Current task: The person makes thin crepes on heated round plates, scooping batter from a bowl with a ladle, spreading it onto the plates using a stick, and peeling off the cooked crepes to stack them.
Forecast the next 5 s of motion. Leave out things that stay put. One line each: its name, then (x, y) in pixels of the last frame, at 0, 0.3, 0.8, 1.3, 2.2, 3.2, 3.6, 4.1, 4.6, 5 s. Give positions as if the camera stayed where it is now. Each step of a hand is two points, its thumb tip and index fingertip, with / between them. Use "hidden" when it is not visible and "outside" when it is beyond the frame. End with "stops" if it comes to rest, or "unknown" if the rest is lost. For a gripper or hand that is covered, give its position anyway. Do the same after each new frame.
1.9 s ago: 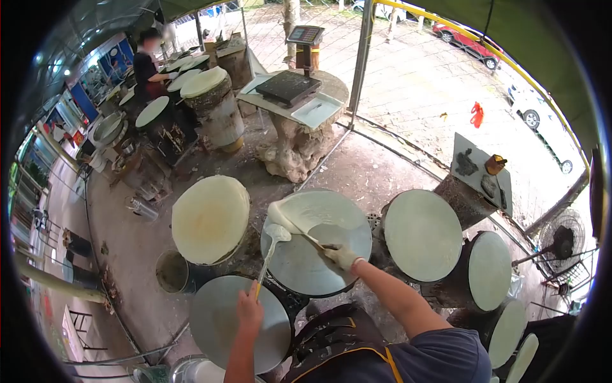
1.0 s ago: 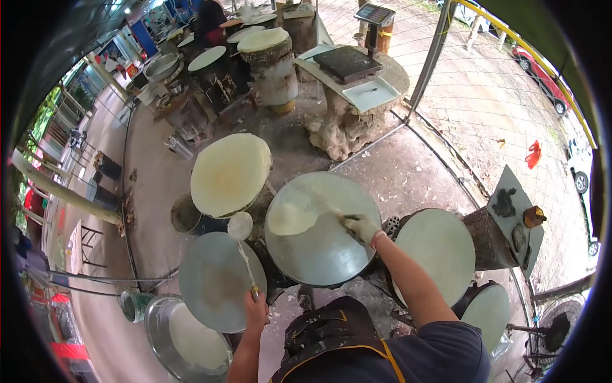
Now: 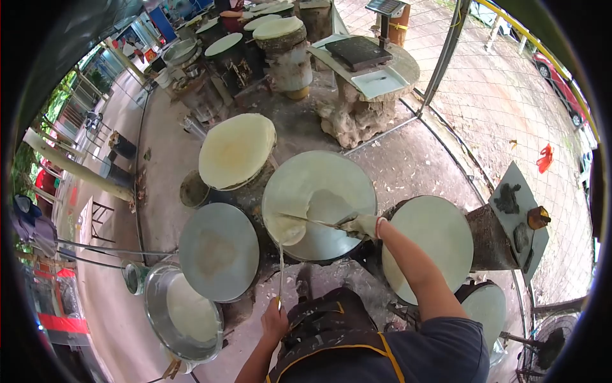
long-handled metal ladle: (281, 263) (274, 263) (180, 251) (171, 281) (244, 308) (261, 299) (253, 294) (277, 294) (281, 287) (294, 253)
flat wooden spreading stick: (323, 223) (324, 236) (269, 261) (285, 260) (341, 264) (357, 227) (343, 234) (344, 235) (354, 220) (332, 267)
left hand: (282, 308)/(279, 301) (269, 305)/(265, 297) (189, 300)/(191, 295) (180, 321)/(181, 313) (253, 349)/(256, 342) (256, 335)/(260, 328) (249, 324)/(251, 319) (269, 323)/(273, 320) (281, 314)/(282, 312) (304, 285)/(299, 283)
right hand: (344, 225)/(341, 225) (342, 246)/(340, 244) (264, 270)/(267, 265) (272, 269)/(276, 268) (340, 289)/(341, 287) (354, 244)/(358, 238) (346, 259)/(349, 252) (350, 249)/(352, 241) (353, 235)/(352, 230) (339, 278)/(335, 281)

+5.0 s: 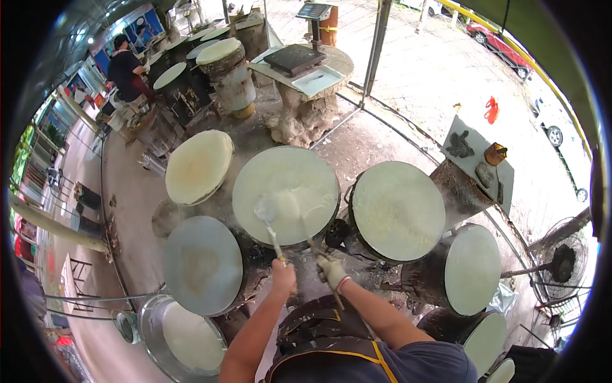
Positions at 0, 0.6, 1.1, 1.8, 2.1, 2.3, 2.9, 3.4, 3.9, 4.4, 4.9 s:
long-handled metal ladle: (273, 235) (243, 267) (200, 254) (166, 260) (159, 267) (158, 273) (155, 298) (146, 312) (158, 340) (169, 348) (182, 355)
flat wooden spreading stick: (313, 245) (307, 236) (240, 254) (201, 259) (196, 262) (195, 268) (195, 260) (197, 271) (188, 259) (193, 274) (205, 278)
left hand: (290, 262)/(285, 263) (253, 294)/(255, 291) (215, 283)/(212, 279) (172, 291)/(165, 280) (163, 301)/(157, 287) (160, 307)/(155, 292) (165, 331)/(157, 319) (169, 334)/(166, 327) (180, 353)/(177, 348) (190, 358)/(187, 354) (205, 369)/(202, 364)
right hand: (322, 254)/(319, 259) (318, 255)/(314, 246) (254, 275)/(253, 266) (209, 274)/(215, 270) (204, 273)/(207, 269) (201, 277)/(206, 274) (206, 271)/(208, 267) (205, 267)/(207, 267) (195, 262)/(199, 264) (201, 264)/(203, 265) (216, 270)/(217, 271)

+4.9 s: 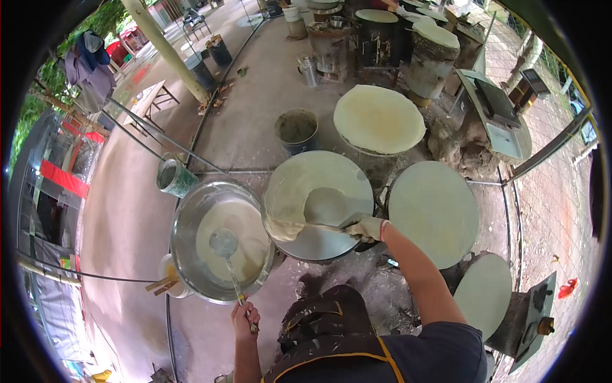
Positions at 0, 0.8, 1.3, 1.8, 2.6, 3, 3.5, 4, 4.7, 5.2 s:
long-handled metal ladle: (232, 273) (183, 285) (182, 287) (186, 289) (269, 309) (259, 295) (240, 283) (248, 277) (272, 288) (277, 266)
flat wooden spreading stick: (327, 227) (275, 260) (274, 267) (299, 272) (349, 255) (369, 231) (338, 237) (337, 240) (356, 219) (335, 244)
left hand: (246, 304)/(246, 296) (185, 313)/(188, 309) (182, 312)/(185, 309) (191, 318)/(193, 312) (273, 345)/(273, 336) (262, 331)/(263, 322) (240, 316)/(243, 308) (242, 311)/(246, 303) (272, 322)/(273, 315) (284, 298)/(281, 295)
right hand: (347, 231)/(343, 231) (263, 275)/(267, 275) (263, 280)/(267, 279) (294, 290)/(297, 290) (350, 280)/(353, 276) (369, 252)/(373, 251) (345, 255)/(350, 247) (342, 261)/(345, 253) (352, 237)/(354, 232) (351, 260)/(350, 253)

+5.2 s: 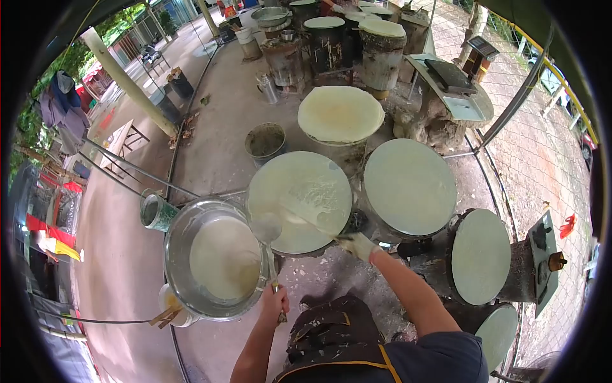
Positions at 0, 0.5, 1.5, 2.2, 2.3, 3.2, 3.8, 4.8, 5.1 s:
long-handled metal ladle: (272, 260) (259, 256) (269, 303) (272, 307) (273, 306) (281, 294) (320, 182) (302, 179) (282, 172)
flat wooden spreading stick: (323, 231) (338, 241) (339, 246) (358, 257) (346, 267) (355, 289) (363, 210) (323, 209) (334, 211)
left hand: (286, 290)/(282, 288) (272, 288)/(275, 285) (286, 326)/(286, 331) (281, 330)/(284, 328) (282, 330)/(283, 327) (291, 316)/(291, 313) (320, 216)/(319, 213) (307, 203)/(307, 203) (278, 205)/(282, 201)
right hand: (342, 242)/(339, 236) (334, 258)/(331, 255) (361, 267)/(352, 261) (370, 275)/(371, 266) (367, 286)/(368, 279) (366, 293)/(365, 287) (362, 235)/(364, 226) (325, 228)/(327, 222) (333, 227)/(337, 222)

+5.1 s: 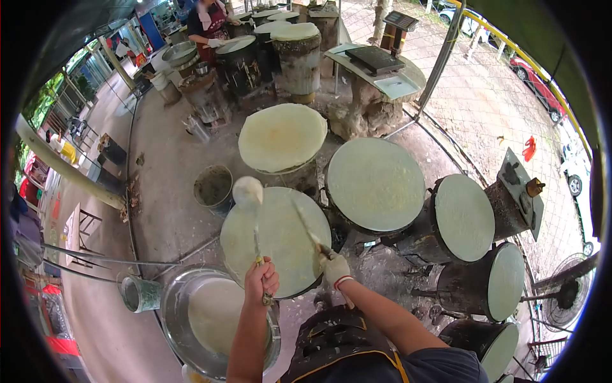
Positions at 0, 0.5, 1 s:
long-handled metal ladle: (255, 230) (266, 274) (433, 319)
flat wooden spreading stick: (317, 240) (306, 252) (480, 317)
left hand: (266, 264)/(268, 260) (278, 305)/(278, 303) (417, 337)/(416, 345)
right hand: (323, 257)/(323, 250) (317, 262)/(316, 254) (464, 339)/(463, 335)

